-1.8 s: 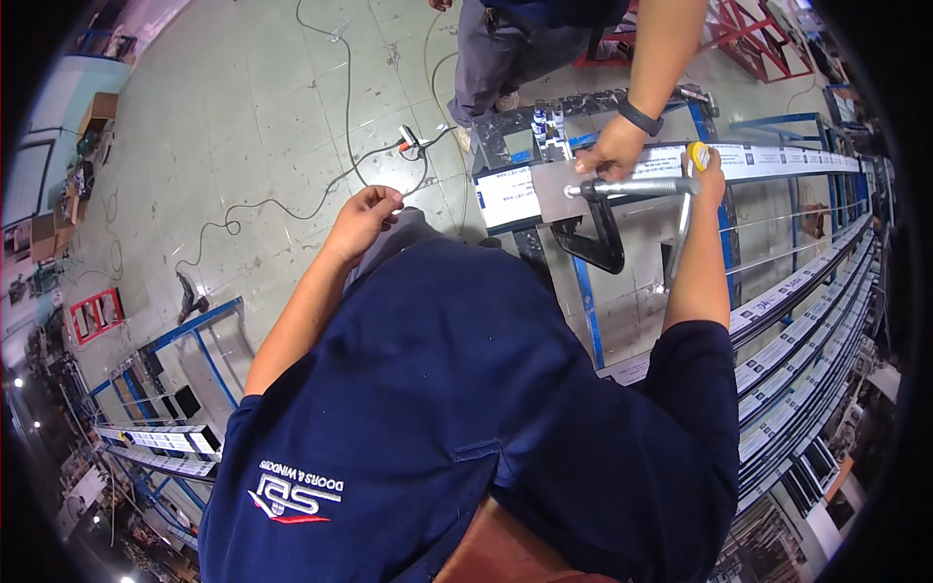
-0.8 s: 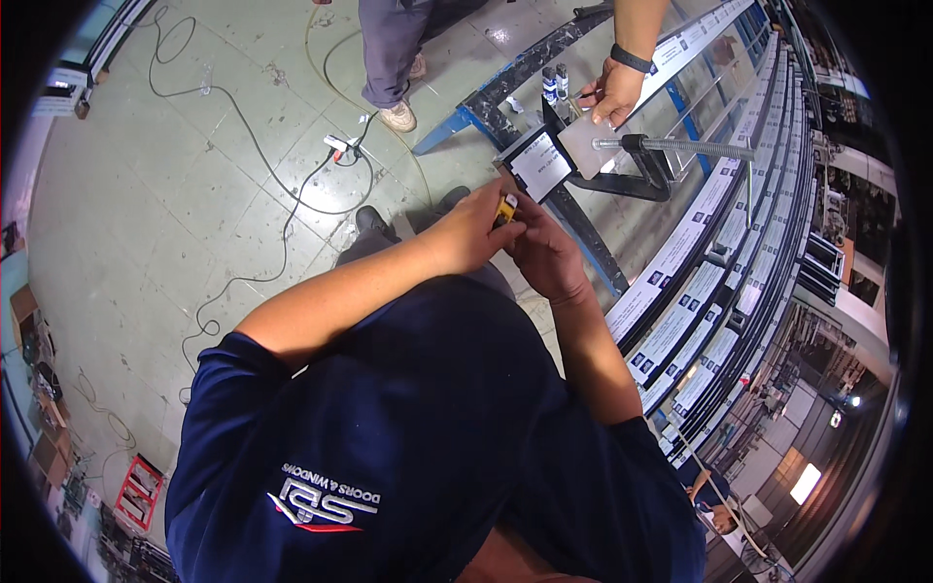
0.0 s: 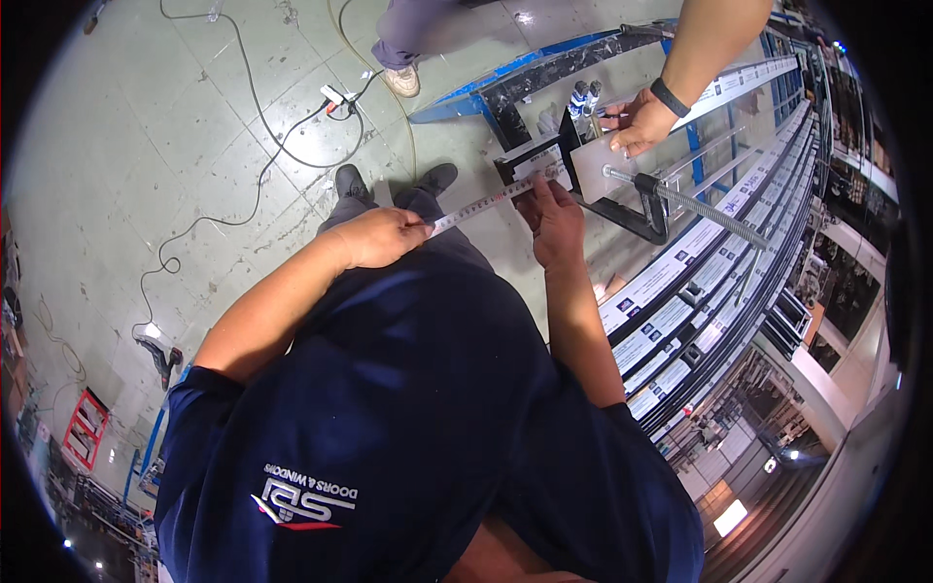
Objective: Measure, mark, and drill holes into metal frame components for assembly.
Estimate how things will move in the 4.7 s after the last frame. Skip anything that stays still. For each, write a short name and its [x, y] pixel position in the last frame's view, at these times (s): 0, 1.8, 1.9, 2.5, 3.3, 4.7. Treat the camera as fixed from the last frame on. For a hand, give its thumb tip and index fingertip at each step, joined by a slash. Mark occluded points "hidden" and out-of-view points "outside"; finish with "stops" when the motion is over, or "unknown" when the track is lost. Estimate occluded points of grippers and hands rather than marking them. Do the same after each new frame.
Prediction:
yellow tape measure: [424, 229] [423, 230] [423, 230] [422, 224] [420, 216] [422, 251]
left hand: [432, 233]/[421, 241] [462, 212]/[450, 218] [460, 210]/[447, 218] [459, 199]/[444, 222] [454, 195]/[445, 210] [459, 230]/[459, 222]
right hand: [542, 178]/[532, 177] [535, 162]/[527, 169] [535, 162]/[527, 170] [539, 180]/[528, 189] [533, 167]/[524, 177] [544, 197]/[537, 199]

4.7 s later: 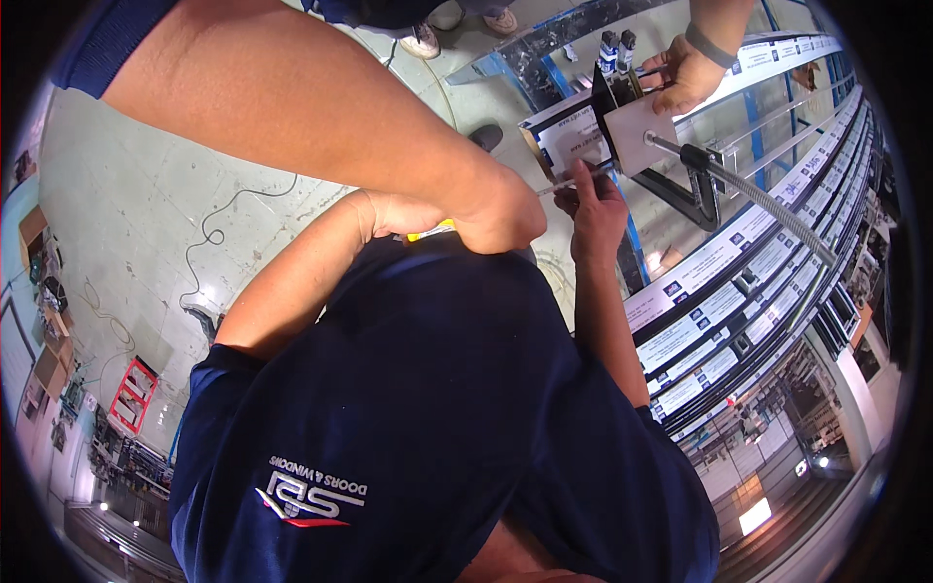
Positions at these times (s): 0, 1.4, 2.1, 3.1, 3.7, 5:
yellow tape measure: [430, 230] [473, 250] [460, 237] [633, 23] hidden hidden
black C-clamp with steel screw: [700, 173] [700, 173] [700, 173] [719, 157] [721, 174] [727, 180]
left hand: [473, 205]/[479, 194] [491, 244]/[496, 222] [476, 206]/[475, 198] [599, 292]/[588, 219] [799, 276]/[817, 202] [794, 298]/[829, 226]
right hand: [577, 165]/[572, 167] [586, 217]/[579, 214] [600, 215]/[593, 212] [702, 188]/[722, 166] [708, 181]/[704, 164] [702, 177]/[707, 159]

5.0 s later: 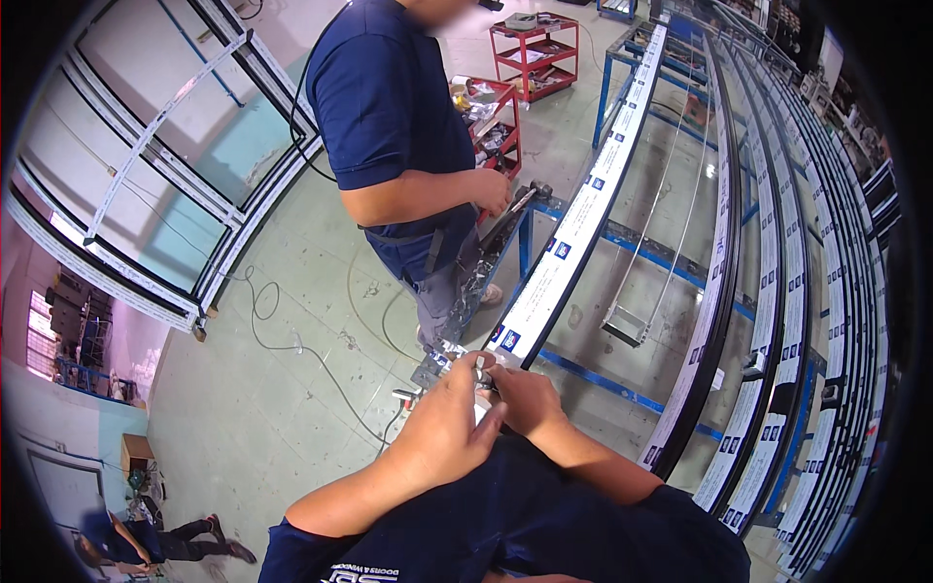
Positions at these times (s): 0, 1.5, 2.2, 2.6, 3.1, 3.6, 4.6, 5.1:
left hand: [499, 419]/[478, 357] [350, 457]/[350, 459] [358, 420]/[358, 419] [369, 412]/[370, 410] [344, 403]/[346, 398] [338, 412]/[339, 404] [342, 411]/[347, 401] [351, 365]/[357, 369]
right hand: [483, 392]/[490, 377] [485, 385]/[503, 363] [512, 460]/[533, 455] [503, 490]/[509, 493] [402, 405]/[432, 392] [406, 532]/[423, 536] [412, 527]/[426, 532] [425, 509]/[439, 510]

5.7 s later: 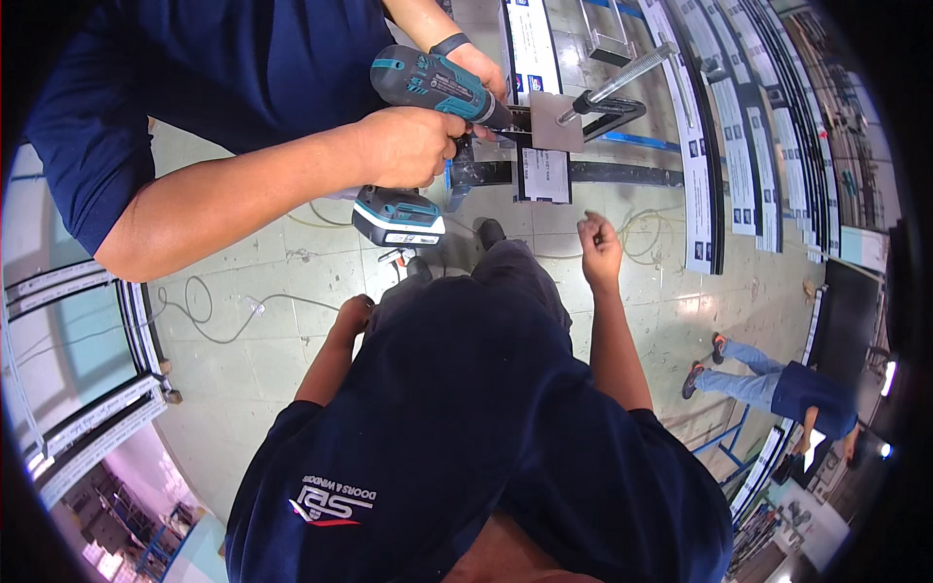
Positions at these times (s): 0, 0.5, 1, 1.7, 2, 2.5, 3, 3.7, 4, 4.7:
black C-clamp with steel screw: [599, 108] [599, 108] [599, 108] [599, 108] [599, 108] [599, 108] [599, 108] [602, 87] [593, 97] [578, 105]
left hand: [381, 307]/[376, 309] [413, 305]/[405, 305] [438, 294]/[432, 302] [521, 202]/[512, 215] [506, 128]/[498, 116] [444, 193]/[438, 213] [504, 234]/[491, 235] [710, 103]/[648, 53] [685, 96]/[645, 57] [623, 85]/[661, 80]
right hand: [579, 226]/[586, 212] [565, 161]/[574, 138] [566, 168]/[576, 144] [567, 180]/[575, 146] [566, 181]/[576, 143] [566, 184]/[574, 149] [597, 164]/[610, 145] [630, 103]/[607, 70] [603, 120]/[592, 108] [595, 121]/[592, 110]

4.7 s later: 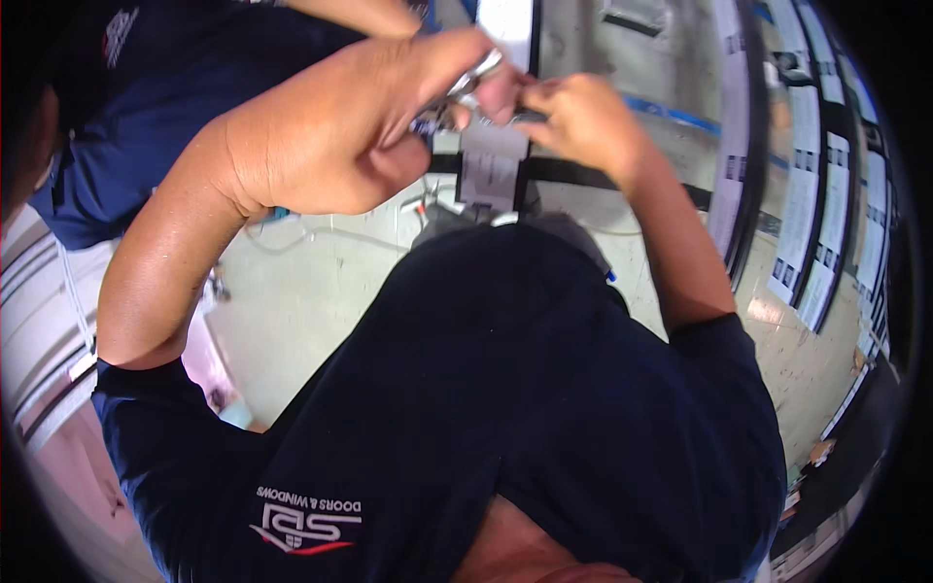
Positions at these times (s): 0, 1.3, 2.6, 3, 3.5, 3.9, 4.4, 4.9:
black C-clamp with steel screw: [503, 111] [604, 108] [546, 99] [498, 120] stops
left hand: [386, 148]/[485, 106] [368, 245]/[368, 243] [379, 246]/[377, 243] [367, 252]/[366, 250] [352, 250]/[356, 242] [400, 148]/[395, 135] [337, 265]/[340, 254] [317, 244]/[319, 237]
right hand: [524, 132]/[526, 116] [574, 241]/[579, 237] [523, 100]/[553, 72] [491, 167]/[549, 150] [488, 168]/[553, 153] [487, 170]/[553, 157] [456, 125]/[555, 140] [463, 127]/[553, 142]

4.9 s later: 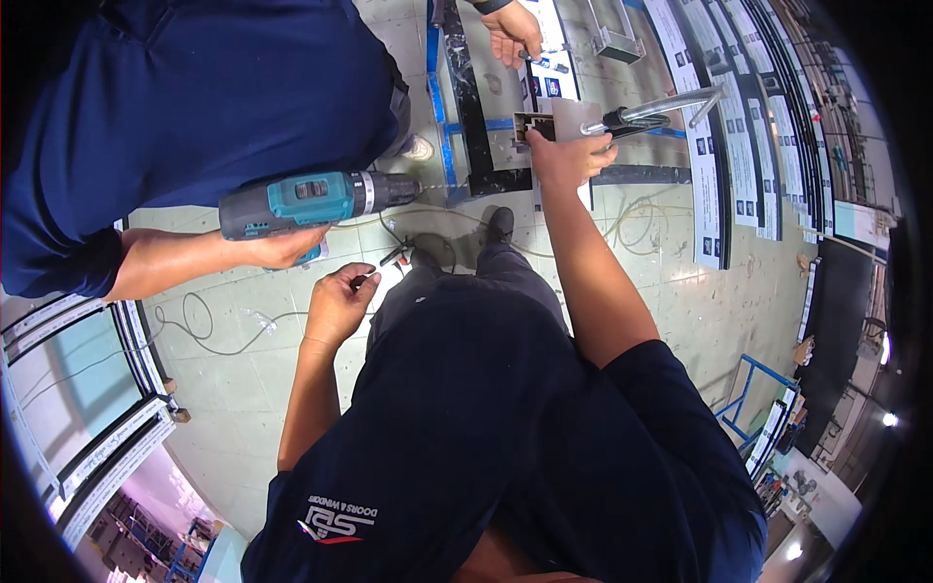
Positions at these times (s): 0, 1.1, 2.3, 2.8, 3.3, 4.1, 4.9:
left hand: [377, 278]/[370, 273] [455, 238]/[450, 232] [339, 274]/[335, 270] [288, 266]/[286, 264] [304, 256]/[303, 254] stops
right hand: [532, 133]/[614, 141] [547, 163]/[607, 143] [546, 159]/[602, 142] [525, 250]/[566, 259] [481, 319]/[510, 318] [470, 325]/[499, 321] [468, 326]/[495, 323]

